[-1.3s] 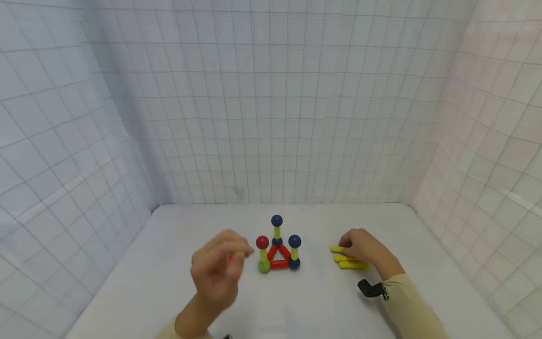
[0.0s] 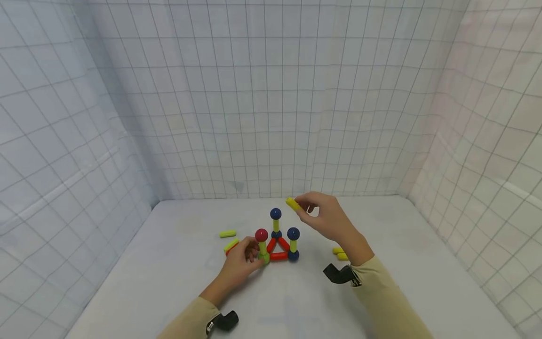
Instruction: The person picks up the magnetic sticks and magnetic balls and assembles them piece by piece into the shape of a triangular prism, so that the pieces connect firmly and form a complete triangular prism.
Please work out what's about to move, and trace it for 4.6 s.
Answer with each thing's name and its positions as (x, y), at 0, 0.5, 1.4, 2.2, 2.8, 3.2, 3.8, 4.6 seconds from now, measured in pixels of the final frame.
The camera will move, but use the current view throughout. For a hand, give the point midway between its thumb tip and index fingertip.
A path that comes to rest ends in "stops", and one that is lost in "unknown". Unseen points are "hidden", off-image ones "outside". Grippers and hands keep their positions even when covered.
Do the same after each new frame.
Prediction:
long yellow magnetic stick: (295, 205) (289, 208) (277, 230) (278, 242) (279, 243) stops
left hand: (254, 250) (256, 253) (256, 255) (256, 255) (256, 255) (256, 255) (256, 255) (240, 238)
right hand: (288, 207) (281, 208) (265, 228) (267, 240) (267, 241) (268, 243) (267, 244) (277, 227)

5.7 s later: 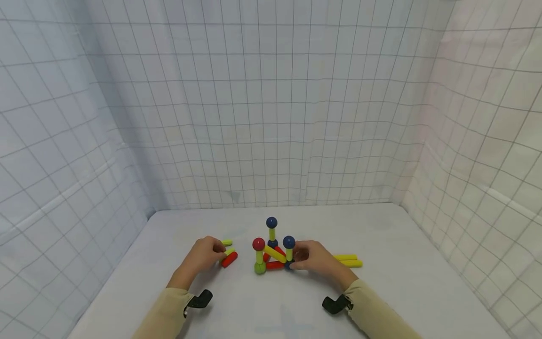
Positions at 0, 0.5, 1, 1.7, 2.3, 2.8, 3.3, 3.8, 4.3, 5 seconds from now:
short lime-green magnetic stick: (228, 252) (229, 253) (232, 242) (267, 231) (275, 240) (274, 241) (273, 243) (272, 239) (264, 241) (266, 234)
left hand: (217, 253) (218, 257) (223, 244) (256, 232) (264, 241) (263, 238) (248, 260) (251, 255) (253, 246) (252, 246)
right hand: (280, 260) (279, 259) (279, 258) (279, 259) (279, 258) (278, 257) (279, 258) (277, 262) (263, 271) (267, 265)

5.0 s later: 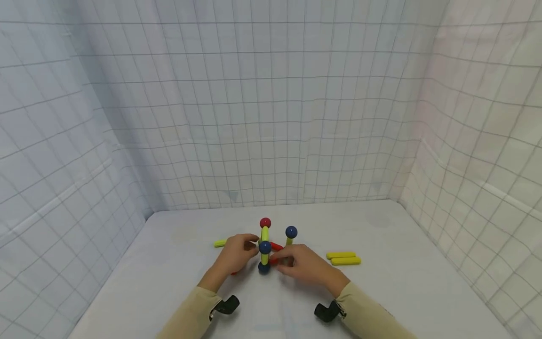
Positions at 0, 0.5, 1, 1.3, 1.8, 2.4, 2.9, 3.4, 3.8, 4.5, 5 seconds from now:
long yellow magnetic stick: (341, 254) (341, 254) (341, 254) (340, 255) (336, 255) (327, 237) (315, 218) (291, 217) (281, 231) (283, 245) (282, 247)
left hand: (251, 246) (257, 265) stops
right hand: (266, 265) (308, 240) (326, 248) (328, 253) (326, 255) (318, 238) (305, 219) (281, 213) (270, 228) (272, 241) (271, 244)

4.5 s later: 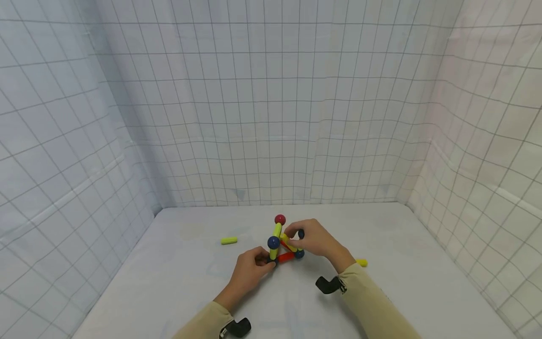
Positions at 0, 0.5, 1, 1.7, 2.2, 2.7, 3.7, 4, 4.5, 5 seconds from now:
short red magnetic stick: hidden hidden hidden hidden hidden hidden (243, 264) (243, 264) (245, 251) (268, 225)
left hand: (265, 261) (264, 261) (264, 260) (265, 259) (259, 255) (251, 248) (236, 260) (237, 262) (237, 253) (261, 227)
right hand: (278, 239) (277, 243) (275, 243) (275, 242) (288, 247) (288, 250) stops

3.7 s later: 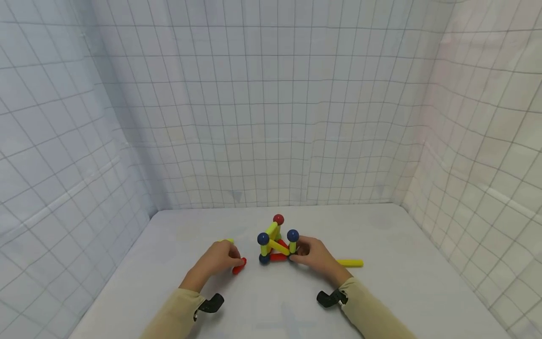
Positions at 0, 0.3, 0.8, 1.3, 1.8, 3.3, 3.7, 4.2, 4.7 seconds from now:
long yellow magnetic stick: (279, 248) (279, 248) (279, 248) (279, 248) (279, 248) (277, 248) (276, 247) (267, 246) hidden
short red magnetic stick: (240, 266) (240, 266) (242, 253) (265, 226) (278, 231) (276, 237) (275, 235) (267, 233) (264, 230)
left hand: (233, 262) (233, 264) (234, 255) (258, 228) (270, 234) (250, 250) (255, 251) (251, 242) (252, 240)
right hand: (281, 252) (281, 252) (282, 252) (282, 252) (281, 250) (281, 252) (279, 253) (271, 258) (263, 263)

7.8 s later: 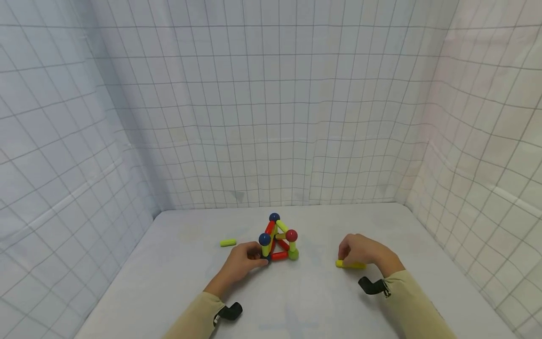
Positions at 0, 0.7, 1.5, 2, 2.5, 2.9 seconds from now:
long yellow magnetic stick: (351, 265) (321, 219) (279, 239) (282, 241) (278, 246) (278, 247)
right hand: (333, 262) (308, 212) (267, 235) (269, 237) (266, 245) (267, 247)

